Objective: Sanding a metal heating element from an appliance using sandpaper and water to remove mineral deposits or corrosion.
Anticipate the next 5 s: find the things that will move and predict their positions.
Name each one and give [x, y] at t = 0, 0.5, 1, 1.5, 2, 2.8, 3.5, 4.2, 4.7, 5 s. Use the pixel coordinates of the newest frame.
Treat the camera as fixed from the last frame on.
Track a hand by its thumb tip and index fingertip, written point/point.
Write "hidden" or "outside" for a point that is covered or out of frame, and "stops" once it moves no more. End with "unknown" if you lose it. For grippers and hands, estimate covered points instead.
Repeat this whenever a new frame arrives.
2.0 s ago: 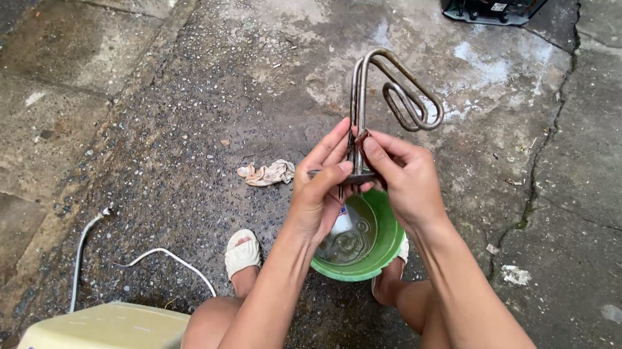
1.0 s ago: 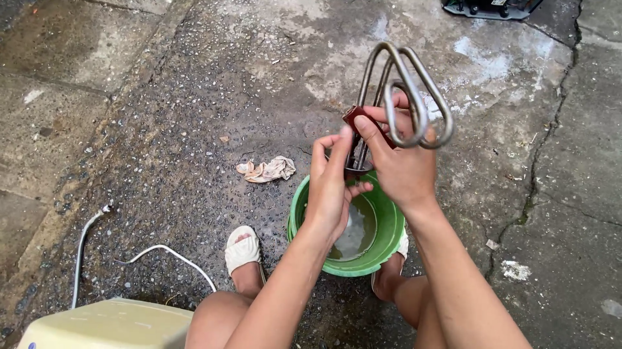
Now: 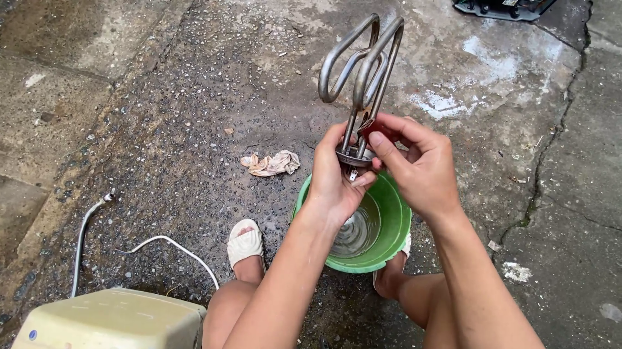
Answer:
looped metal heating element: [366, 97] [388, 89] [386, 96] [362, 102] [354, 104] [386, 93] [377, 99] [388, 93] [387, 92] [384, 107]
folded red-brown sandpaper: [372, 131] [365, 121] [371, 131] [369, 124] [373, 116] [384, 122] [368, 131] [382, 124] [373, 123] [360, 130]
left hand: [344, 118]/[352, 139] [341, 128]/[335, 137] [345, 139]/[340, 143] [343, 140]/[353, 148] [346, 146]/[354, 152] [363, 128]/[361, 128] [351, 124]/[373, 134] [398, 165]/[361, 117] [386, 159]/[364, 116] [384, 151]/[368, 126]
right hand: [374, 137]/[374, 117] [365, 133]/[373, 110] [367, 137]/[368, 120] [368, 127]/[371, 106] [373, 119]/[377, 98] [383, 110]/[378, 107] [362, 135]/[368, 110] [381, 119]/[372, 110] [374, 123]/[375, 116] [374, 123]/[380, 114]

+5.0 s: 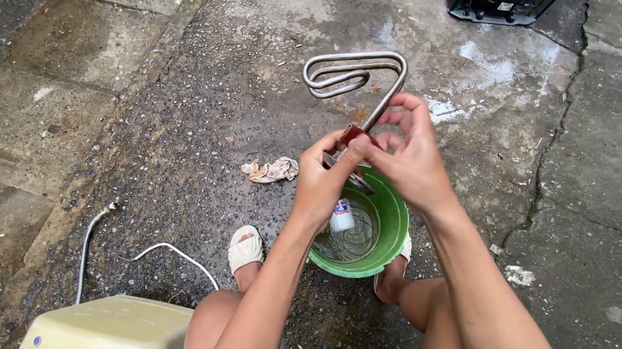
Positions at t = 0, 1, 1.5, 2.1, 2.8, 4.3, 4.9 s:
looped metal heating element: [374, 111] [360, 161] [333, 141] [323, 153] [327, 162] [324, 163] [321, 163]
folded red-brown sandpaper: [353, 135] [400, 148] [362, 159] [346, 160] [348, 170] [339, 178] [340, 179]
left hand: [375, 154]/[360, 131] [322, 131]/[355, 148] [309, 100]/[340, 92] [296, 101]/[322, 102] [308, 107]/[335, 116] [304, 113]/[334, 112] [300, 112]/[327, 111]
right hand: [366, 127]/[372, 118] [385, 161]/[378, 143] [359, 169]/[344, 146] [335, 159]/[328, 169] [341, 152]/[336, 178] [336, 147]/[330, 178] [335, 150]/[326, 178]

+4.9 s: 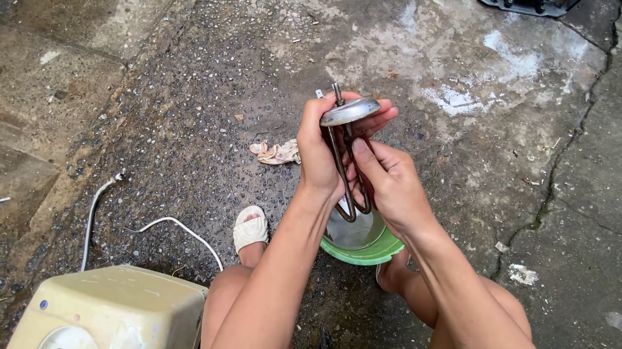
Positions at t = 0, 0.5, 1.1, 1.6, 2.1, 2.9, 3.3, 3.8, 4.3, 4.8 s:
looped metal heating element: [344, 151] [343, 154] [333, 141] [329, 137] [332, 140] [324, 141] [323, 141] [324, 140] [333, 141] [330, 136]
folded red-brown sandpaper: [363, 170] [367, 174] [379, 177] [365, 171] [356, 168] [350, 169] [355, 165] [351, 173] [358, 166] [355, 155]
left hand: [327, 96]/[355, 96] [317, 97]/[352, 99] [301, 86]/[330, 87] [290, 71]/[329, 79] [296, 78]/[323, 88] [280, 81]/[316, 92] [288, 79]/[318, 100] [288, 76]/[330, 81] [308, 84]/[341, 81] [303, 72]/[334, 77]
right hand: [359, 139]/[347, 168] [363, 145]/[345, 167] [376, 156]/[357, 149] [367, 180]/[351, 163] [352, 175]/[338, 176] [349, 173]/[337, 178] [349, 170]/[342, 171] [351, 176]/[339, 172] [352, 153]/[350, 180] [352, 159]/[347, 176]

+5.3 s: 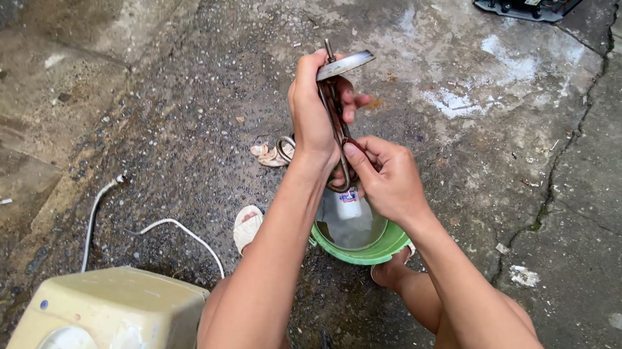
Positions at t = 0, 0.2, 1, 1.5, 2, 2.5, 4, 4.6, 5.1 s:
looped metal heating element: [336, 121] [330, 112] [332, 118] [362, 113] [388, 131] [412, 130] [430, 99] [420, 99] [395, 96]
folded red-brown sandpaper: [356, 150] [355, 146] [408, 144] [379, 144] [394, 137] [445, 147] [411, 119] [404, 109] [392, 99]
left hand: [313, 54]/[345, 63] [299, 41]/[341, 50] [292, 47]/[338, 60] [347, 44]/[356, 43] [386, 57]/[390, 71] [359, 64]/[359, 92] [391, 164]/[362, 151] [383, 162]/[359, 156] [350, 136]/[368, 157]
right hand: [348, 151]/[340, 162] [355, 146]/[341, 153] [407, 125]/[390, 126] [379, 157]/[366, 140] [400, 129]/[388, 166] [442, 104]/[424, 131] [417, 100]/[400, 94] [418, 86]/[391, 110] [393, 90]/[375, 108]

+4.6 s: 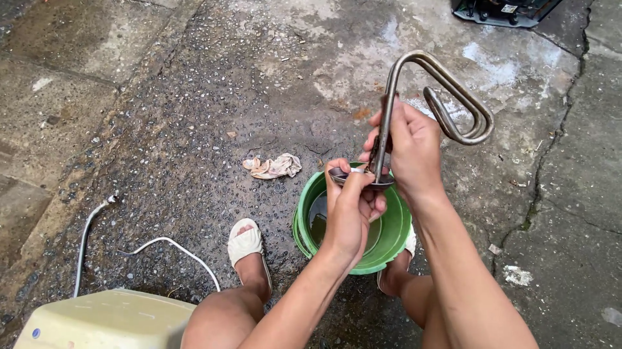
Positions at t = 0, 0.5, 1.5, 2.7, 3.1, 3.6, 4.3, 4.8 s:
looped metal heating element: [400, 111] [377, 110] [377, 117] [382, 120] [381, 131] [384, 143] [377, 143] [373, 152]
folded red-brown sandpaper: [386, 121] [374, 112] [375, 121] [383, 117] [383, 145] [383, 145] [368, 123] [400, 124]
left hand: [369, 173]/[347, 168] [337, 150]/[355, 169] [340, 165]/[341, 172] [346, 156]/[359, 174] [374, 156]/[379, 190] [381, 172]/[366, 208] [372, 171]/[371, 204] [348, 155]/[384, 188]
right hand: [398, 100]/[374, 123] [374, 104]/[359, 121] [383, 97]/[367, 110] [391, 90]/[370, 102] [377, 120]/[360, 113] [375, 133]/[363, 126] [373, 110]/[359, 134] [397, 120]/[386, 105]

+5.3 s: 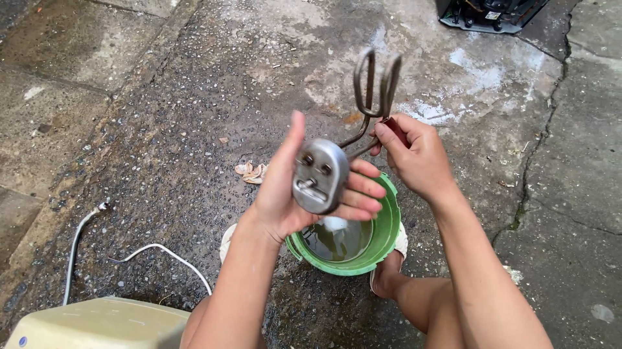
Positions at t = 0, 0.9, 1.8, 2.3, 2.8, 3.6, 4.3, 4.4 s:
looped metal heating element: [352, 141] [273, 109] [351, 166] [354, 177] [310, 152] [331, 147] [283, 152] [290, 164]
folded red-brown sandpaper: [393, 129] [364, 171] hidden hidden [341, 181] hidden hidden hidden
left hand: [295, 113]/[379, 173] [261, 87]/[306, 91] [375, 162]/[372, 151] [375, 175]/[372, 163] [356, 156]/[356, 132] [368, 148]/[368, 130] [339, 116]/[322, 141] [349, 135]/[323, 148]
right hand: [378, 129]/[374, 137] [369, 152]/[361, 147] [340, 160]/[334, 168] [334, 170]/[334, 183] [339, 172]/[338, 184] [341, 154]/[338, 169] [326, 186]/[314, 167] [330, 165]/[316, 175]

